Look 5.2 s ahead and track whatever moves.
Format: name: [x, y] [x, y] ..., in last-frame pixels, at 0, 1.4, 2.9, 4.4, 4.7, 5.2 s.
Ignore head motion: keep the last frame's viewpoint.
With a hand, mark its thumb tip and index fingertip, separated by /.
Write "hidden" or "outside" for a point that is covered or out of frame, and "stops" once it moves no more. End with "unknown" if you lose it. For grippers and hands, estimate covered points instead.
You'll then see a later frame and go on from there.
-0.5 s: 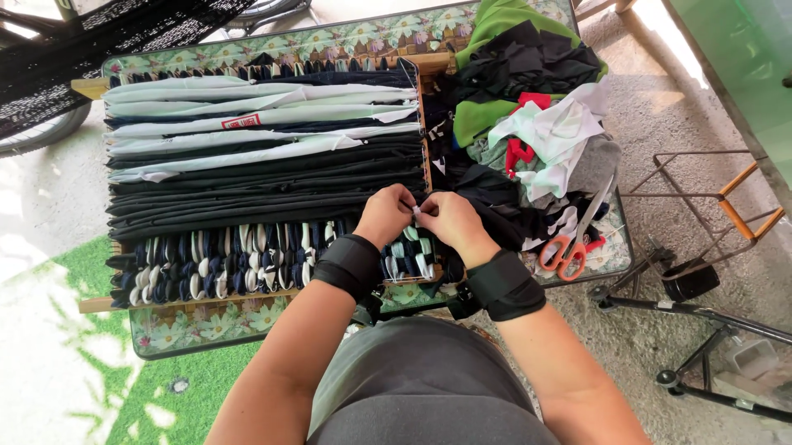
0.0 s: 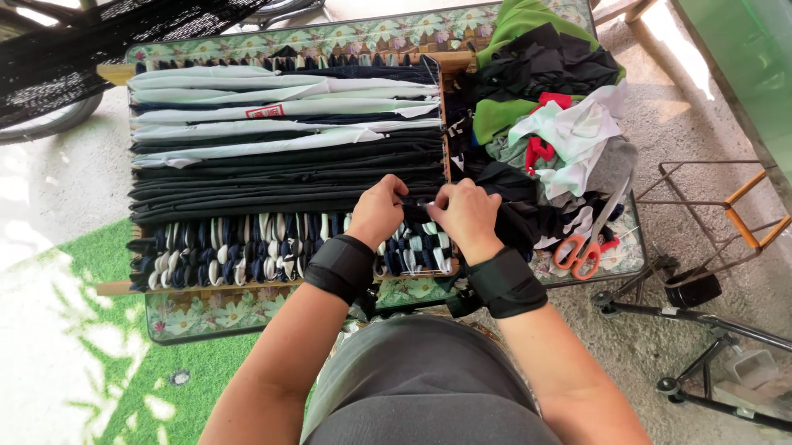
long black fabric strip: [415, 209] [264, 203] [254, 203] [474, 217] [436, 194] [437, 194]
left hand: [396, 206]/[402, 193] [109, 206]/[130, 204] [87, 183]/[108, 188] [434, 210]/[421, 206] [436, 204]/[424, 204] [424, 203]/[427, 192]
right hand: [428, 210]/[437, 208] [452, 193]/[450, 190] [389, 186]/[388, 176] [494, 205]/[497, 194] [442, 193]/[445, 187] [433, 208]/[436, 204]

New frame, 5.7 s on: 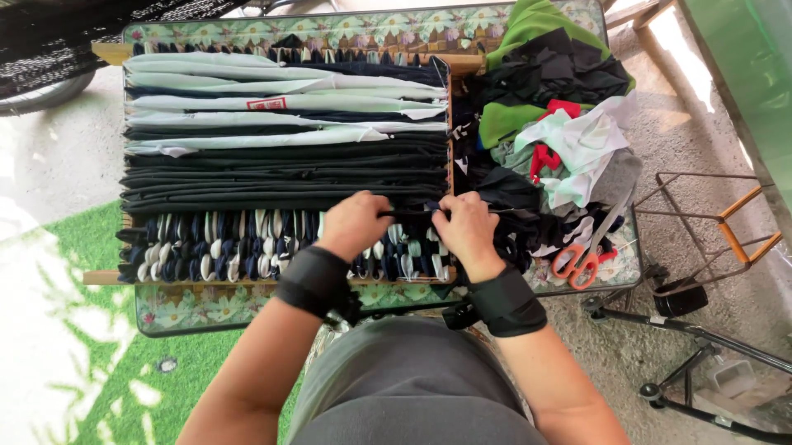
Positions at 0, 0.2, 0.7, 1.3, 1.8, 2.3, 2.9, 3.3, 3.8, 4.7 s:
long black fabric strip: [412, 215] [360, 216] [253, 221] [244, 216] [369, 212] [585, 268] [409, 221] [422, 230] [417, 220] [254, 214]
left hand: [387, 224]/[384, 215] [288, 233]/[288, 222] [100, 238]/[94, 232] [102, 222]/[98, 216] [335, 207]/[336, 173] [398, 230]/[399, 230] [402, 228]/[397, 226] [401, 227]/[410, 225] [419, 231]/[416, 215] [113, 229]/[107, 226]
right hand: [435, 216]/[441, 212] [440, 214]/[445, 209] [430, 215]/[434, 205] [434, 230]/[430, 217] [383, 228]/[391, 194] unknown

